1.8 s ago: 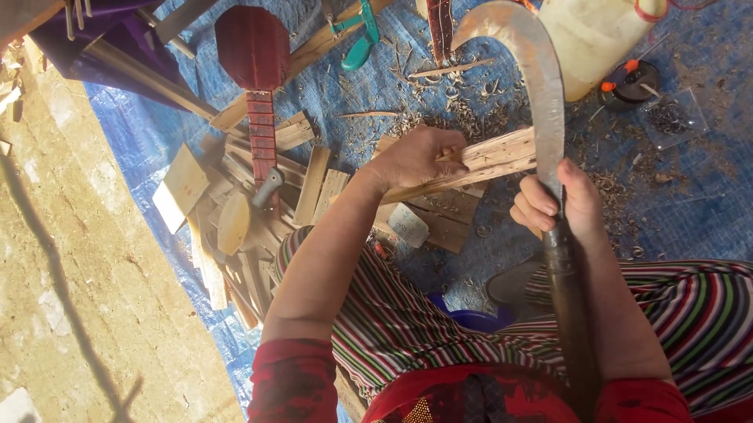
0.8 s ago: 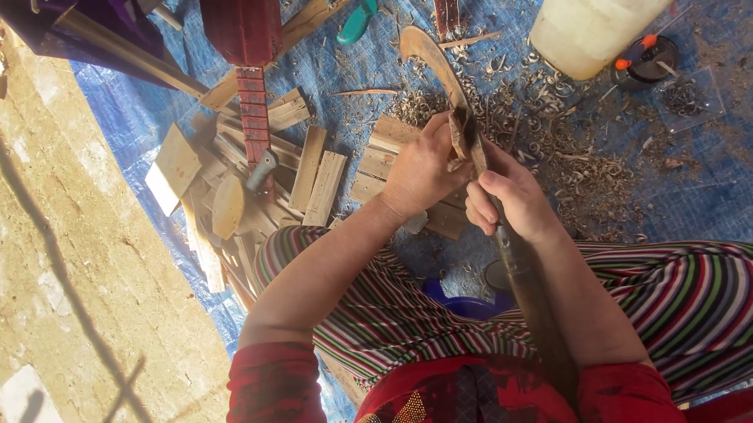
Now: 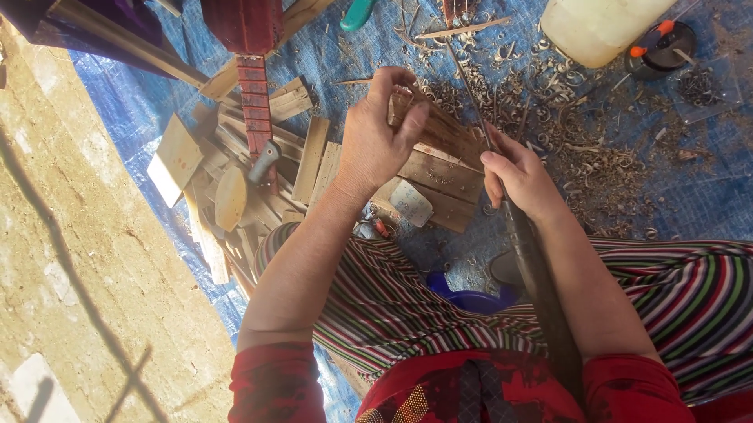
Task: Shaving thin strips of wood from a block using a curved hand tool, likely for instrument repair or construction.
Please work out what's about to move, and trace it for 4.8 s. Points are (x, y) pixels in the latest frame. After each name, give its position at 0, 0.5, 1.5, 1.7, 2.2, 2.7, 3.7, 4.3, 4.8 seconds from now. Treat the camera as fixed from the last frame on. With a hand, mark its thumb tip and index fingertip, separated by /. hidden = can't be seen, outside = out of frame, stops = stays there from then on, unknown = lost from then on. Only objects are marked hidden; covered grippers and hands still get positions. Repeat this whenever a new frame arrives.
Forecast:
curved billhook knife with long dark handle: (504, 190) (474, 216) (473, 214) (486, 204) (474, 214) (483, 216) (479, 211) (484, 208) (489, 203)
flat wooden plank: (435, 127) (423, 125) (387, 103) (386, 103) (384, 100) (389, 98) (392, 90) (415, 97) (425, 105)
left hand: (423, 106)/(408, 79) (391, 99)/(369, 75) (335, 64)/(316, 58) (342, 53)/(315, 63) (361, 44)/(328, 63) (361, 43)/(335, 55) (364, 37)/(342, 45) (373, 28)/(350, 30) (423, 47)/(374, 42)
right hand: (487, 158)/(476, 123) (451, 181)/(450, 127) (441, 166)/(447, 131) (462, 159)/(471, 139) (449, 178)/(448, 177) (461, 176)/(468, 181) (452, 166)/(451, 175) (461, 159)/(465, 159) (467, 156)/(476, 150)

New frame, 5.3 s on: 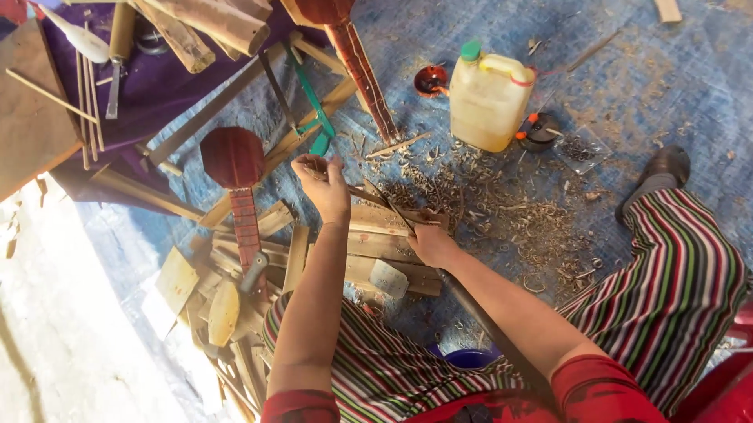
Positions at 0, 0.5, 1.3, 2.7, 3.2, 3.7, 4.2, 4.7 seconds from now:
curved billhook knife with long dark handle: (442, 270) (441, 291) (448, 281) (452, 290) (443, 292) (446, 291) (448, 293) (452, 296)
flat wooden plank: (367, 196) (352, 210) (344, 216) (342, 216) (337, 214) (339, 213) (334, 215) (332, 216)
left hand: (332, 153)/(316, 157) (322, 177)/(311, 174) (301, 181)/(286, 173) (302, 187)/(291, 178) (298, 184)/(285, 179) (299, 183)/(287, 175) (288, 185)/(279, 178) (284, 189)/(277, 181)
right hand: (411, 237)/(418, 246) (405, 259)/(409, 267) (413, 252)/(416, 258) (424, 266)/(431, 277) (411, 262)/(415, 271) (419, 264)/(425, 273) (419, 267)/(423, 275) (424, 268)/(430, 272)

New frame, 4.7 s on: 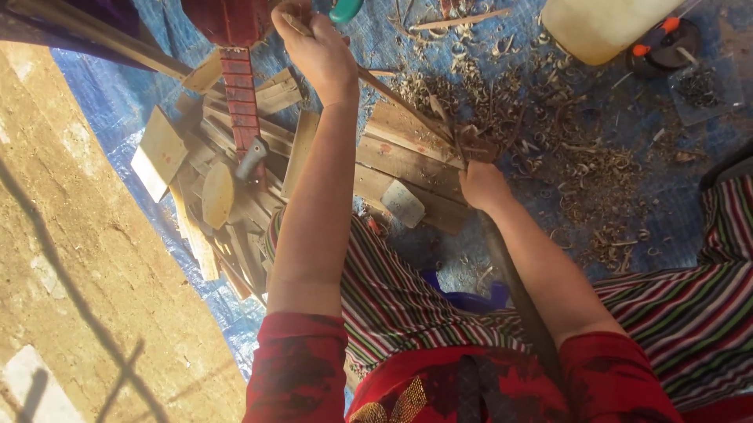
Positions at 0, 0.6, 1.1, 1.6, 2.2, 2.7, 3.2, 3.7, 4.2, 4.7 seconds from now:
curved billhook knife with long dark handle: (484, 214) (507, 217) (505, 252) (532, 252) (518, 229) (470, 212) (470, 214) (468, 210) (474, 213) (479, 215)
flat wooden plank: (372, 80) (345, 72) (332, 90) (395, 80) (405, 90) (406, 122) (407, 124) (407, 124) (402, 122) (398, 118)
left hand: (314, 21)/(306, 4) (200, 30)/(183, 13) (212, 26)/outside (346, 11)/(337, 4) (375, 63)/(362, 68) (382, 102)/(360, 130) (383, 106)/(363, 136) (381, 106)/(365, 135) (373, 102)/(356, 127) (366, 99)/(361, 122)
right hand: (464, 174)/(469, 179) (493, 172)/(498, 189) (485, 213)/(487, 228) (497, 212)/(496, 224) (493, 180)/(485, 187) (439, 161)/(442, 179) (445, 164)/(453, 171) (441, 160)/(452, 162) (446, 165)/(454, 173) (454, 163)/(461, 171)

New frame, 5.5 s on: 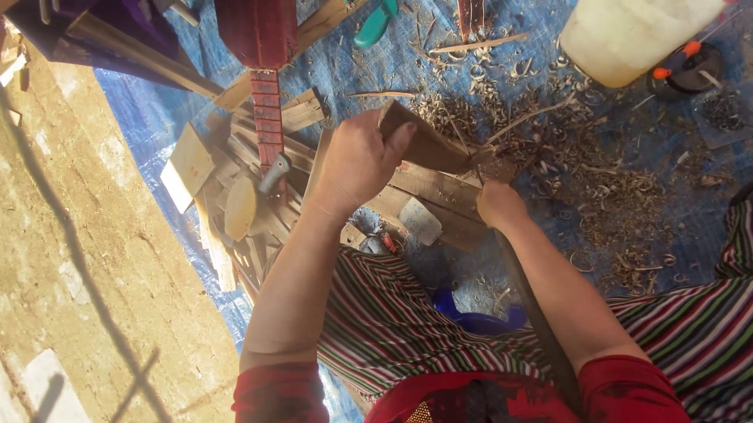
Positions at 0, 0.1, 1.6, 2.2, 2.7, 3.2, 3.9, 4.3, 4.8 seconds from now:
curved billhook knife with long dark handle: (498, 233) (502, 223) (502, 233) (509, 230) (503, 230) (504, 228) (477, 227) (476, 238) (480, 237)
flat wooden plank: (426, 143) (423, 135) (424, 134) (417, 133) (427, 134) (426, 131) (404, 122) (401, 128) (411, 133)
left hand: (407, 118)/(389, 135) (401, 113)/(388, 129) (387, 124)/(391, 123) (387, 116)/(380, 126) (400, 111)/(386, 126) (399, 110)/(385, 126) (374, 103)/(375, 128) (371, 108)/(376, 123) (390, 111)/(381, 139)
right hand: (482, 187)/(487, 196) (482, 186)/(482, 209) (481, 185)/(486, 197) (491, 192)/(499, 193) (484, 192)/(496, 193) (483, 199)/(493, 198) (447, 190)/(446, 199) (449, 192)/(452, 200) (459, 189)/(464, 189)

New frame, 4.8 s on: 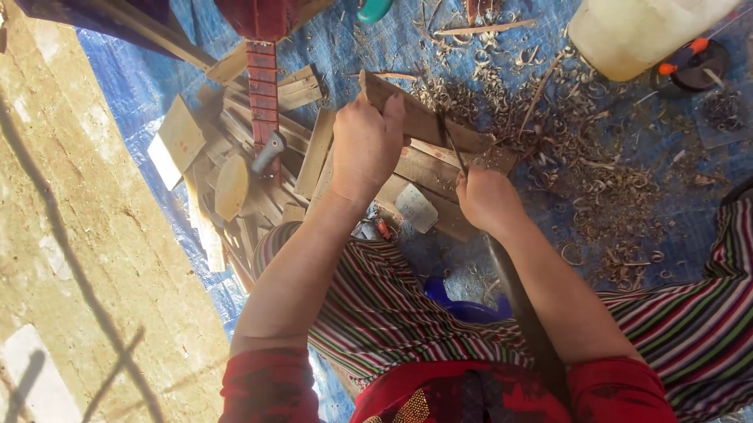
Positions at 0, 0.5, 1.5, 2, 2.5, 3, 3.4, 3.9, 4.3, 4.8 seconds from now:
curved billhook knife with long dark handle: (485, 230) (494, 218) (495, 226) (496, 219) (502, 228) (504, 228) (499, 225) (522, 221) (507, 232) (505, 229)
flat wooden plank: (421, 121) (424, 114) (425, 116) (427, 106) (436, 114) (434, 104) (462, 125) (450, 130) (436, 119) (444, 100)
left hand: (400, 96)/(389, 126) (400, 89)/(393, 115) (401, 95)/(389, 124) (395, 81)/(389, 102) (402, 90)/(393, 116) (409, 68)/(402, 85) (462, 123)/(438, 121) (441, 112)/(416, 120) (416, 99)/(398, 126) (424, 76)/(394, 29)
right hand: (465, 180)/(469, 180) (472, 183)/(470, 186) (473, 181)/(480, 180) (478, 185)/(466, 190) (484, 190)/(487, 202) (486, 194)/(486, 211) (477, 200)/(473, 217) (499, 193)/(479, 197) (482, 198)/(490, 218) (488, 203)/(486, 218)

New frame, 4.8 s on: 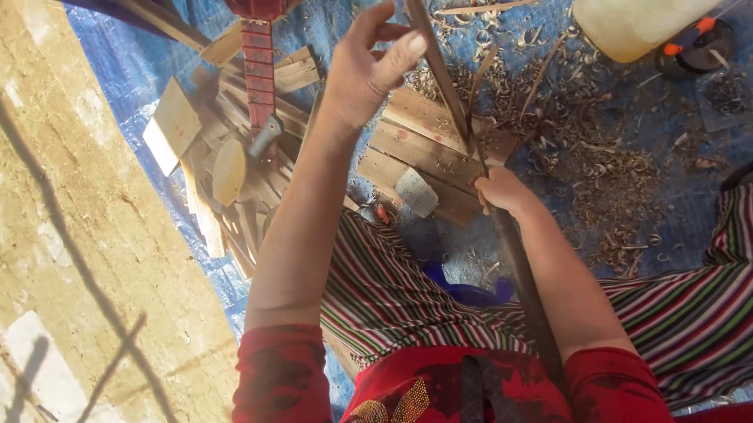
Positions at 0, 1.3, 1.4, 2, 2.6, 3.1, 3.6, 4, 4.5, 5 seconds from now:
curved billhook knife with long dark handle: (501, 214) (506, 235) (497, 238) (513, 239) (613, 244) (587, 252) (605, 244) (742, 191) outside (723, 198)
flat wooden plank: (440, 73) (423, 60) (434, 56) (385, 75) (374, 128) (379, 145) stops
thin curved wood strip: (480, 76) (480, 76) (480, 76) (480, 76) (480, 76) (496, 40) outside outside outside outside
left hand: (419, 50)/(390, 3) (466, 108)/(450, 94) (452, 115)/(445, 102) (391, 84)/(372, 53) (373, 133)/(368, 130) (471, 110)/(467, 109) (501, 93)/(503, 80) (570, 129)/(592, 148) (585, 162)/(600, 175) (572, 162)/(588, 167)
right hand: (484, 188)/(482, 203) (485, 192)/(488, 195) (475, 195)/(478, 201) (493, 202)/(482, 204) (597, 238)/(593, 210) (572, 256)/(572, 226) (587, 243)/(575, 246) outside/(745, 73) outside/(717, 96) outside/(682, 98)

